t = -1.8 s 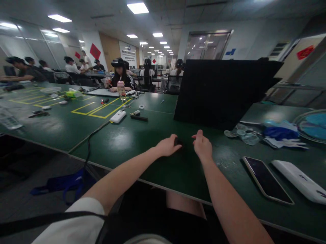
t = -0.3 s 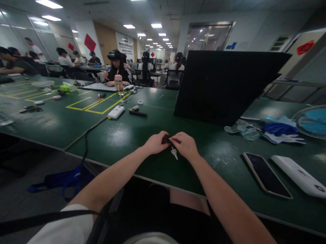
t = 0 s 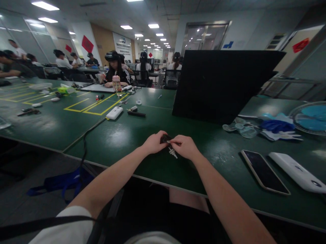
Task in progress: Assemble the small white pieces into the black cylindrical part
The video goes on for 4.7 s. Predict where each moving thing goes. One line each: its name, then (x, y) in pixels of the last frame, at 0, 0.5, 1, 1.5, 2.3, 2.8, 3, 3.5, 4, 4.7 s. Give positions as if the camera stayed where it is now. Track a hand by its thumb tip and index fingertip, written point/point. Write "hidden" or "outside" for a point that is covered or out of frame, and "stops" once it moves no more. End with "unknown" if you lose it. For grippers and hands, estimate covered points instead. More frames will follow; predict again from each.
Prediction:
black cylindrical part: (165, 139) (165, 139) (164, 140) (164, 139) (163, 137) (164, 139) (164, 140) (163, 139) (147, 132) (128, 123)
small white piece with stem: (173, 152) (173, 152) (173, 152) (173, 152) (170, 144) (171, 141) (171, 142) (171, 141) (128, 137) (168, 143)
left hand: (167, 144)/(168, 135) (168, 144)/(167, 135) (168, 144)/(167, 135) (168, 145)/(167, 136) (164, 141)/(164, 133) (167, 144)/(166, 136) (167, 145)/(167, 136) (166, 145)/(164, 136) (123, 136)/(131, 131) (129, 122)/(126, 120)
right hand: (172, 143)/(168, 143) (170, 143)/(169, 145) (170, 143)/(168, 144) (170, 142)/(169, 145) (173, 143)/(173, 143) (173, 140)/(173, 141) (173, 137)/(177, 145) (182, 138)/(186, 145) stops

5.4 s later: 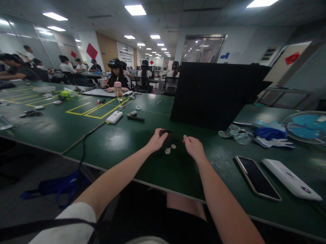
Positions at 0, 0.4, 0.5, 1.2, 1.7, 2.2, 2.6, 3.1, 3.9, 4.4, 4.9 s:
black cylindrical part: (165, 133) (152, 133) (157, 137) (157, 141) (157, 141) (157, 141) (158, 142) (158, 142) (155, 142) (122, 139) (123, 127)
small white disc: (174, 146) (170, 145) (168, 144) (161, 141) (160, 142) (160, 143) (161, 144) (161, 144) (158, 143) hidden hidden
small white piece with stem: (168, 150) (168, 150) (168, 150) (168, 150) (169, 140) (168, 137) (161, 142) (161, 143) (163, 143) (125, 138) (124, 136)
left hand: (165, 134)/(163, 130) (152, 135)/(150, 128) (156, 140)/(156, 132) (160, 146)/(159, 138) (158, 146)/(158, 138) (160, 146)/(158, 138) (160, 148)/(159, 141) (161, 149)/(159, 141) (156, 145)/(155, 138) (119, 137)/(125, 131) (127, 126)/(125, 123)
right hand: (183, 136)/(182, 142) (173, 146)/(172, 144) (171, 143)/(171, 141) (166, 143)/(164, 142) (176, 144)/(174, 135) (173, 138)/(173, 133) (167, 140)/(165, 137) (166, 141)/(166, 141) (179, 138)/(181, 146) (176, 140)/(178, 147) (176, 139)/(178, 147)

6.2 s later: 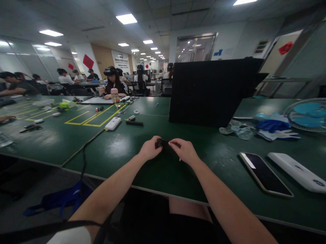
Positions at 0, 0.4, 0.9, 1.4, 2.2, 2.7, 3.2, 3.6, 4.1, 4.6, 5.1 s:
black cylindrical part: (160, 143) (163, 146) (161, 143) (162, 146) (162, 146) (162, 146) (158, 145) (131, 142) (127, 135) (166, 142) (166, 133)
small white disc: hidden (167, 148) (161, 143) (165, 147) (166, 147) (163, 147) (160, 146) (152, 149) (141, 153) stops
small white piece with stem: (180, 159) (182, 158) (185, 157) (169, 144) (171, 147) (168, 147) (166, 146) (136, 142) (136, 138) (151, 142) (171, 147)
left hand: (161, 148)/(161, 139) (165, 152)/(166, 143) (161, 146)/(159, 139) (166, 151)/(164, 143) (165, 152)/(164, 144) (166, 152)/(164, 144) (159, 149)/(158, 141) (130, 144)/(135, 137) (129, 135)/(125, 130) (168, 145)/(165, 139) (167, 136)/(163, 129)
right hand: (171, 145)/(169, 144) (169, 144)/(166, 143) (182, 160)/(182, 154) (170, 144)/(168, 141) (171, 145)/(169, 144) (170, 144)/(169, 143) (177, 139)/(178, 149) (174, 143)/(176, 149) (175, 143)/(177, 150) (181, 134)/(179, 143) (171, 151)/(175, 152)

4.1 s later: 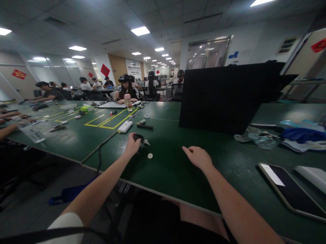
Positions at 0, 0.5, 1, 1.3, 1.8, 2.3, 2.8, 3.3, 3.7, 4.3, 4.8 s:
black cylindrical part: (138, 138) (176, 147) (176, 138) (161, 141) (168, 152) (167, 148) (168, 151) (169, 151) (169, 151) (145, 143) (123, 136)
small white disc: (150, 156) (150, 156) (150, 156) (173, 168) (173, 152) (169, 149) (171, 152) (171, 152) (171, 153) (146, 150) (126, 147)
small white piece with stem: (146, 142) (160, 146) (180, 151) (181, 154) (182, 155) (183, 156) (179, 153) (177, 153) (177, 154) (151, 146) (136, 144)
left hand: (140, 138)/(136, 133) (178, 149)/(175, 143) (176, 141)/(172, 133) (162, 145)/(160, 137) (171, 158)/(172, 149) (168, 153)/(167, 145) (170, 156)/(170, 148) (171, 157)/(170, 148) (171, 157)/(171, 148) (147, 149)/(148, 140) (125, 137)/(123, 132)
right hand: (184, 148)/(187, 155) (191, 139)/(189, 148) (180, 155)/(185, 157) (173, 167)/(174, 167) (175, 152)/(172, 152) (184, 156)/(183, 149) (178, 156)/(178, 153) (178, 153)/(177, 154) (183, 143)/(185, 154) (186, 143)/(189, 155) (184, 145)/(188, 157)

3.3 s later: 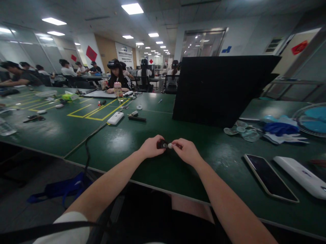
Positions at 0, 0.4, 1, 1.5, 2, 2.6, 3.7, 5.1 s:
black cylindrical part: (162, 144) (162, 144) (138, 136) (113, 128) (159, 135) (169, 132) (164, 144) (164, 144)
small white disc: (165, 145) (165, 146) (138, 143) (116, 140) (116, 140) (116, 140) hidden (167, 145)
small white piece with stem: (170, 146) (170, 146) (143, 139) (127, 137) (127, 137) hidden hidden hidden
left hand: (164, 150)/(164, 141) (164, 150)/(164, 141) (139, 142)/(140, 133) (116, 130)/(113, 124) (161, 137)/(159, 131) (171, 135)/(167, 130) (166, 151)/(167, 141) (167, 149)/(167, 141)
right hand: (172, 146)/(171, 147) (177, 136)/(179, 147) (181, 136)/(183, 148) (178, 138)/(181, 150) (184, 134)/(183, 145) (183, 137)/(183, 140) (170, 144)/(167, 141) (172, 147)/(173, 144)

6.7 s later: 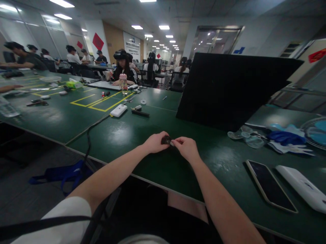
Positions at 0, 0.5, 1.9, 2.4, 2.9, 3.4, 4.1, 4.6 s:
black cylindrical part: (166, 140) (165, 140) (167, 129) (174, 134) (172, 142) (170, 140) stops
small white disc: (168, 141) (167, 141) (162, 146) hidden hidden hidden hidden hidden
small white piece with stem: (173, 142) (173, 142) hidden hidden (192, 143) (181, 141) (179, 144) (177, 144)
left hand: (169, 146)/(169, 137) (168, 145)/(168, 136) (173, 129)/(168, 125) (176, 134)/(173, 129) (173, 146)/(173, 137) stops
right hand: (173, 142)/(173, 143) (186, 132)/(182, 141) (166, 149)/(170, 141) (177, 148)/(176, 147) (189, 145)/(189, 142) (175, 142)/(176, 141) (174, 144)/(173, 144) (173, 144)/(174, 147)

